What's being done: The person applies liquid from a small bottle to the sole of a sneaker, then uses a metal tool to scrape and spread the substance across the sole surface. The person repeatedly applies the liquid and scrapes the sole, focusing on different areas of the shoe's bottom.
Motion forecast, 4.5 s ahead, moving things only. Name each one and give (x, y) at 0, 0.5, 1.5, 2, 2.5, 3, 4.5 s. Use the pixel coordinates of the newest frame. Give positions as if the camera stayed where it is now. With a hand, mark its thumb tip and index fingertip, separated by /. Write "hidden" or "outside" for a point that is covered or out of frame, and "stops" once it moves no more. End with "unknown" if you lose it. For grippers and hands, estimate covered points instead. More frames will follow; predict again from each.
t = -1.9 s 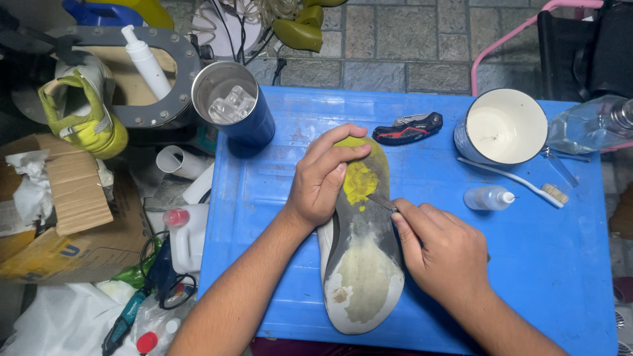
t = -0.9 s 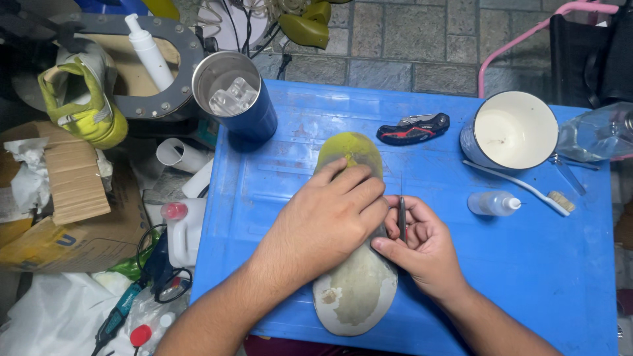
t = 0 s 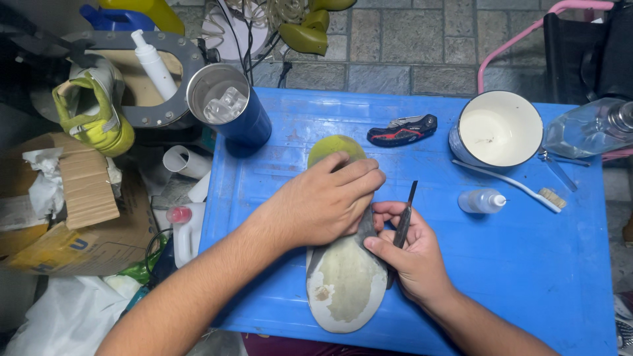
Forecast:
snap-off utility knife: (402, 229) (402, 227) (403, 228) (403, 227) (396, 200) (388, 192) (386, 196)
left hand: (358, 223)/(360, 197) (358, 218)/(355, 208) (358, 225)/(360, 204) (350, 261)/(340, 250) (337, 154)/(347, 130) stops
right hand: (369, 242)/(373, 209) (372, 243)/(374, 209) (374, 241)/(376, 209) (372, 242)/(373, 207) (394, 212)/(394, 194) (388, 201)/(391, 185) (387, 200)/(394, 194)

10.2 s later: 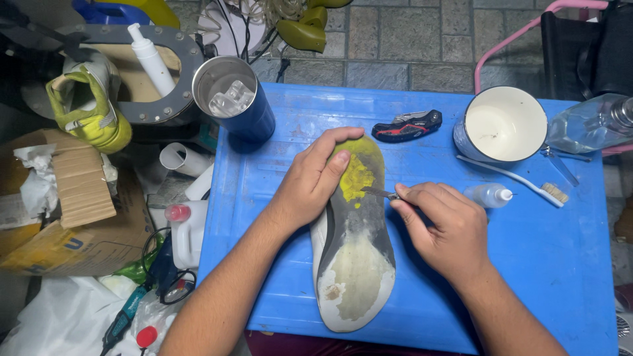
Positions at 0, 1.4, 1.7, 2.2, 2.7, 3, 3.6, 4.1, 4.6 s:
snap-off utility knife: (394, 196) (404, 190) (412, 186) (405, 206) (402, 218) (406, 219) (403, 222) stops
left hand: (345, 153)/(357, 131) (349, 163)/(355, 136) (363, 206)/(368, 182) (371, 203)/(368, 192) (365, 194)/(364, 174) (367, 199)/(368, 182) (368, 193)/(366, 176) (365, 195)/(359, 181) (364, 196)/(358, 180)
right hand: (395, 202)/(402, 196) (405, 198)/(408, 186) (416, 199)/(410, 178) (408, 204)/(398, 185) (402, 225)/(395, 199) (406, 226)/(397, 204) (403, 232)/(394, 219) stops

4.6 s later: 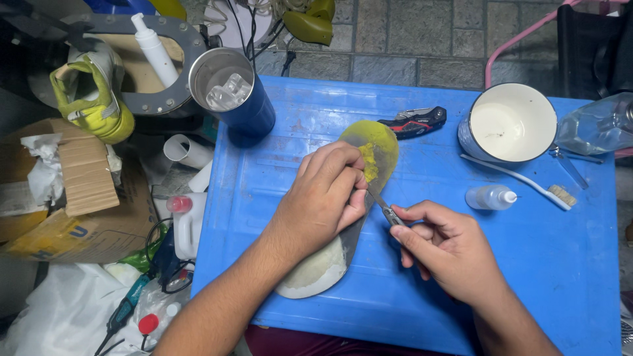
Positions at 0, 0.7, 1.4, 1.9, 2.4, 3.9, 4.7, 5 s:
left hand: (363, 196)/(357, 180) (362, 195)/(356, 180) (358, 196)/(354, 182) (357, 196)/(353, 184) (357, 196)/(353, 184) (357, 199)/(351, 188) stops
right hand: (398, 232)/(389, 218) (392, 226)/(382, 211) (390, 225)/(379, 210) (398, 231)/(387, 217) (400, 235)/(389, 223) (399, 232)/(391, 217) stops

